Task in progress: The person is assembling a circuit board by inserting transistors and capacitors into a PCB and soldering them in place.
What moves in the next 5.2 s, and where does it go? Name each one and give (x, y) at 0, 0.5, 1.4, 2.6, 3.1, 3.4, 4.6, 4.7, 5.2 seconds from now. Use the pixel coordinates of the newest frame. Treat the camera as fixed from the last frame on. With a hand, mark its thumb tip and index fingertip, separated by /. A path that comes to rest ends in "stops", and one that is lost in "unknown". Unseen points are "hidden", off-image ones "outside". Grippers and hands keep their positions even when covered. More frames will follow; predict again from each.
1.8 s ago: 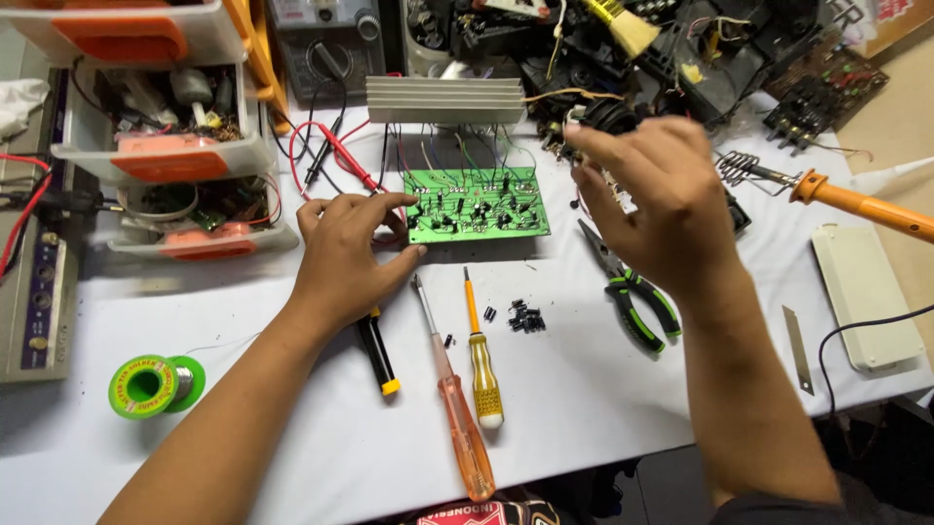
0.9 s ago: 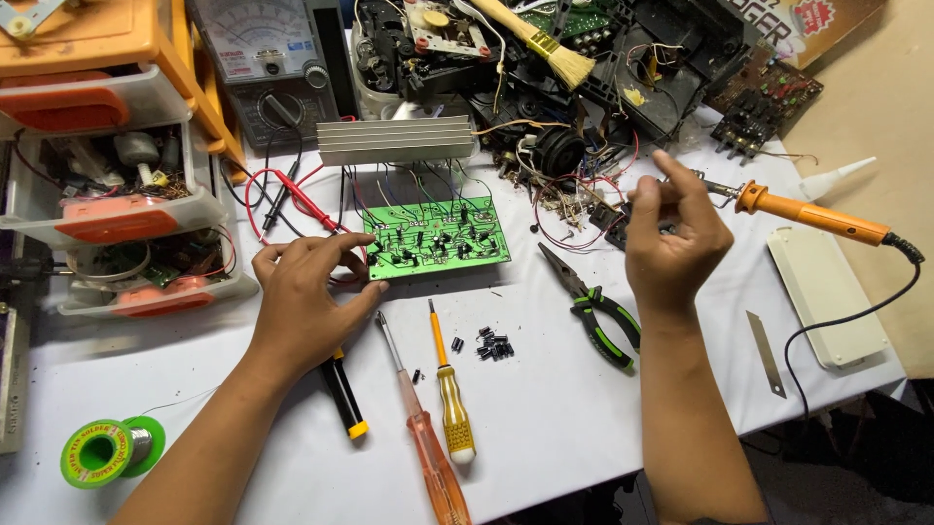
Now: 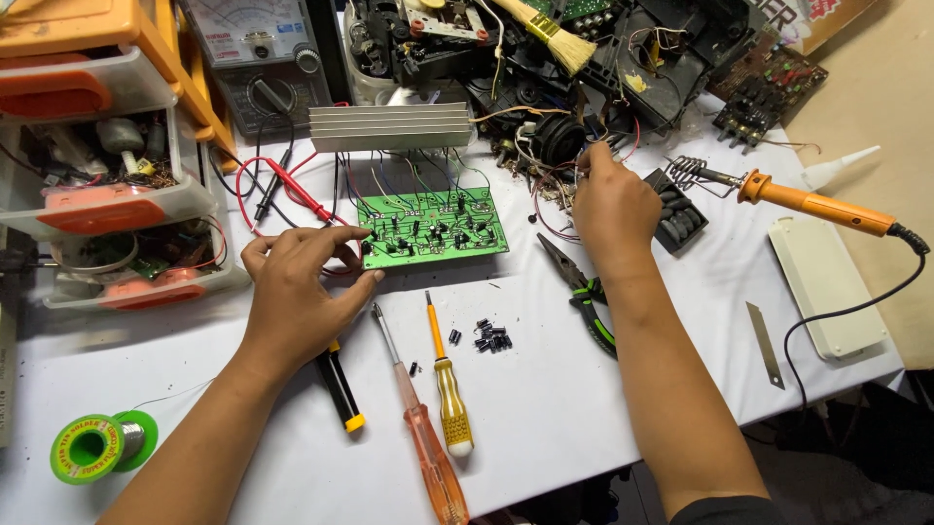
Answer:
thin wooden stick: hidden hidden (552, 88) (416, 227) (415, 232) (418, 239) (424, 240) (426, 234) (430, 221)
right hand: (592, 185)/(588, 170) (611, 177)/(603, 158) (508, 122)/(587, 38) (391, 239)/(385, 235) (390, 245)/(387, 242) (389, 249)/(388, 244) (391, 246)/(385, 245) (391, 239)/(389, 238) (404, 225)/(397, 224)

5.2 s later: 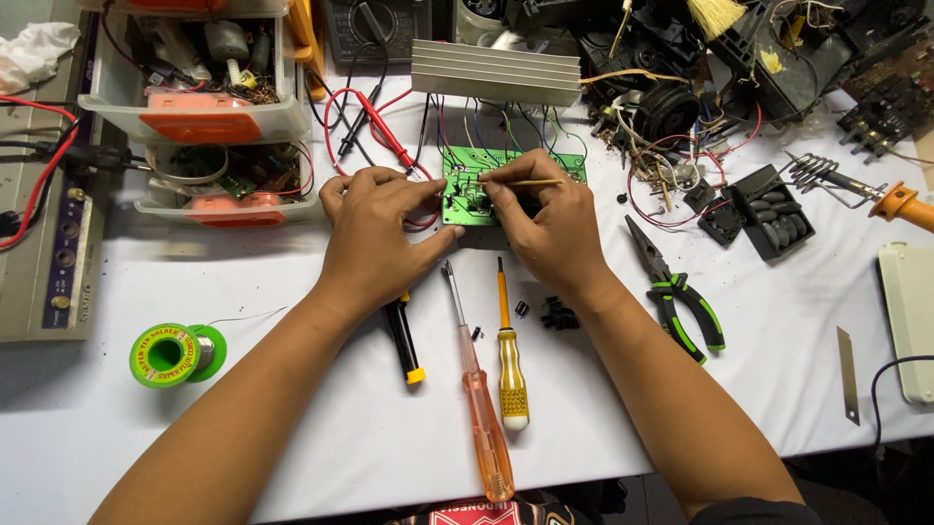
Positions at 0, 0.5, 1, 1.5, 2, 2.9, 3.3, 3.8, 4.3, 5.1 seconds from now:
thin wooden stick: (525, 182) (511, 189) (507, 195) (506, 194) (517, 183) (513, 189) (514, 191) (528, 184) (520, 185) (519, 181)
right hand: (496, 182)/(490, 180) (487, 190)/(481, 190) (476, 195)/(474, 194) (477, 196)/(474, 195) (488, 185)/(488, 183) (481, 190)/(483, 191) (484, 190)/(484, 192) (502, 184)/(500, 187) (491, 187)/(490, 187) (490, 185)/(489, 186)

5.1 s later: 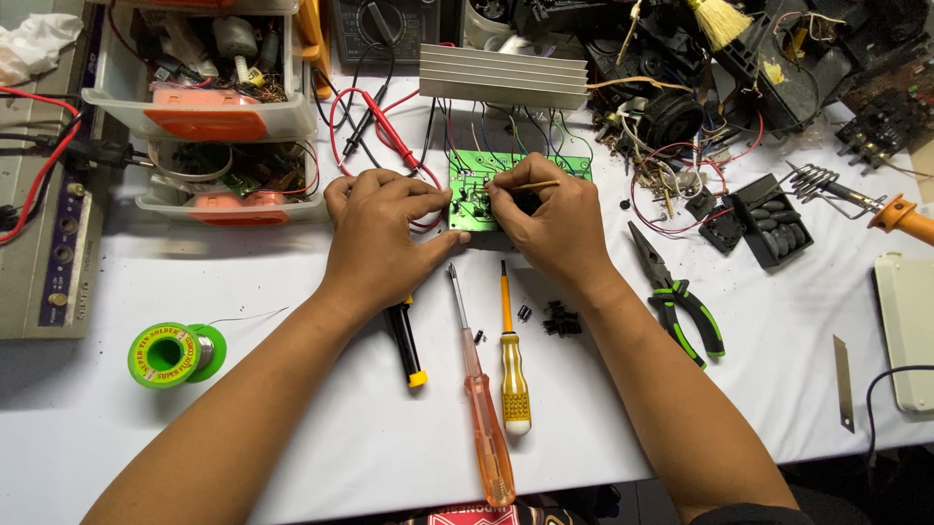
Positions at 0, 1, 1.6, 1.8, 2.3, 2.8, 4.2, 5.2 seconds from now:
thin wooden stick: (525, 185) (526, 186) (529, 187) (526, 189) (561, 184) (535, 186) (541, 187) (542, 190)
right hand: (496, 188)/(495, 189) (500, 190)/(497, 189) (501, 190)/(501, 190) (499, 190)/(499, 192) (529, 178)/(530, 178) (508, 187)/(510, 184) stops

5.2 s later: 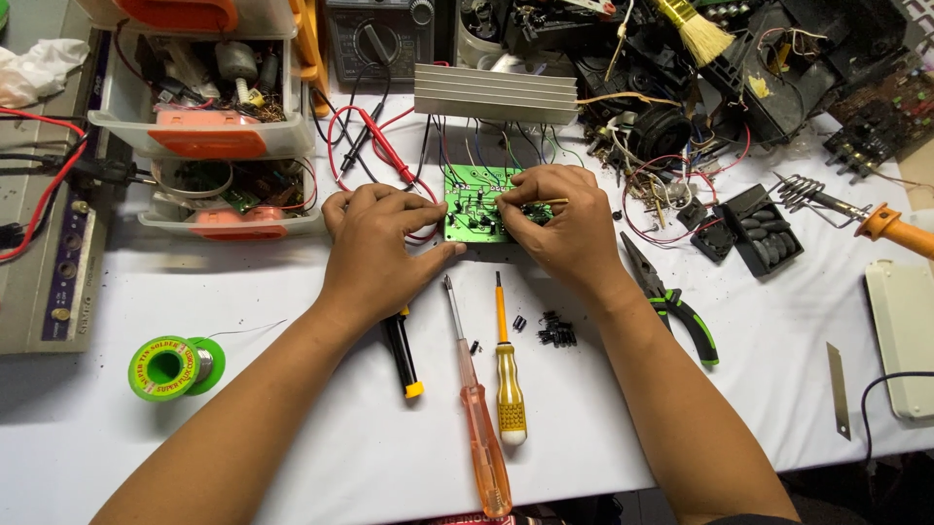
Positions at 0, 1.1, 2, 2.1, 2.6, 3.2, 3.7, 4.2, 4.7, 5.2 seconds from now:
thin wooden stick: (534, 203) (535, 207) (532, 216) (530, 216) (528, 216) (532, 212) (532, 213) (533, 213) (562, 196) (575, 183)
right hand: (503, 202)/(505, 202) (501, 204)/(506, 205) (502, 209)/(507, 212) (501, 209)/(506, 212) (501, 210)/(505, 212) (504, 209)/(508, 212) (504, 210)/(506, 211) (503, 210)/(506, 211) (521, 195)/(532, 193) (538, 183)/(546, 175)

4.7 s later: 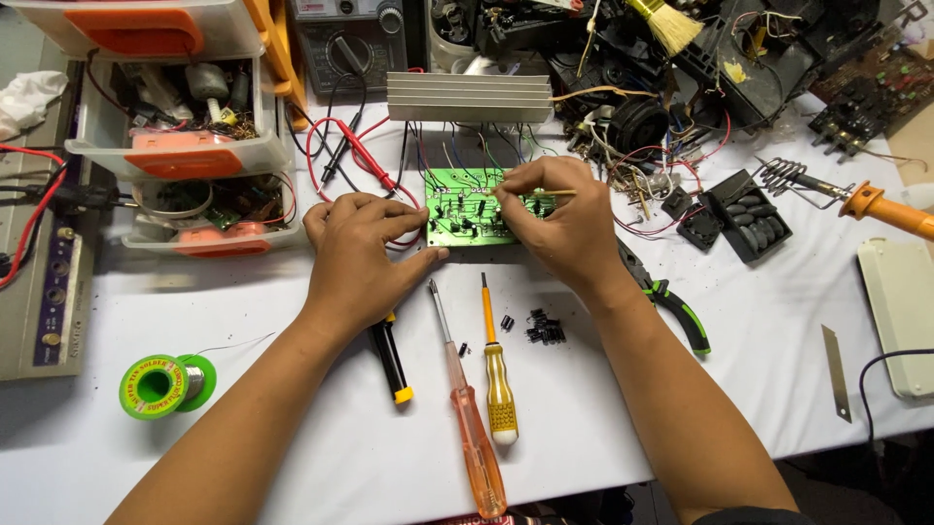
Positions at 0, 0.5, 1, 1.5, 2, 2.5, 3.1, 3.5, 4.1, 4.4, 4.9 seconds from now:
thin wooden stick: (539, 193) (549, 179) (520, 206) (512, 211) (513, 211) (518, 206) (514, 204) (526, 195) (535, 191) (528, 193) (527, 194)
right hand: (498, 194)/(508, 191) (512, 181)/(520, 173) (497, 216)/(503, 209) (495, 218)/(495, 214) (491, 215)/(495, 215) (492, 209)/(499, 209) (490, 208)/(500, 208) (502, 199)/(511, 200) stops

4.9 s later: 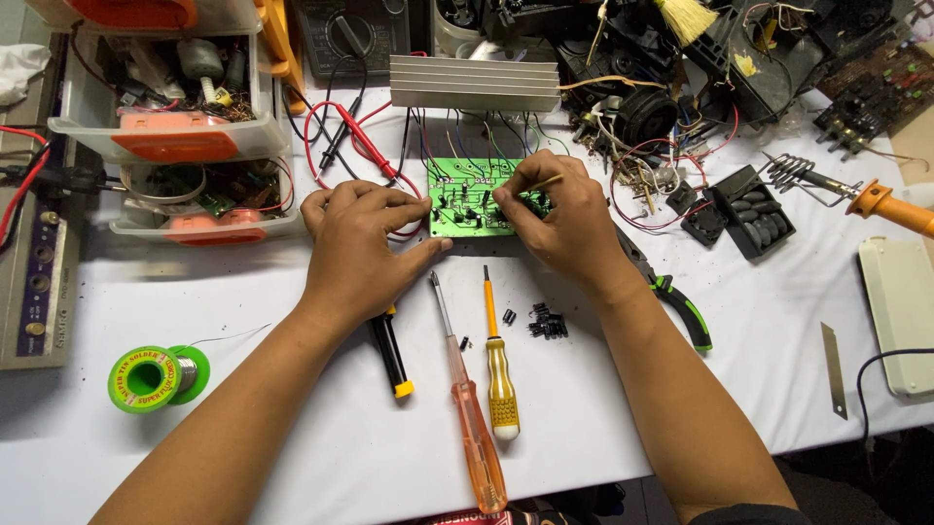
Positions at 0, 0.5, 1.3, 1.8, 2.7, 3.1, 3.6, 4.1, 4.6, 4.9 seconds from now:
thin wooden stick: (533, 187) (539, 186) (534, 188) (534, 187) (591, 214) (566, 225) (559, 219) (564, 215) (565, 215) (554, 218)
right hand: (505, 194)/(515, 194) (506, 187)/(519, 194) (502, 191)/(517, 199) (502, 195)/(517, 200) (553, 214)/(554, 212) (530, 227)/(532, 224) (530, 224)/(526, 224) stops

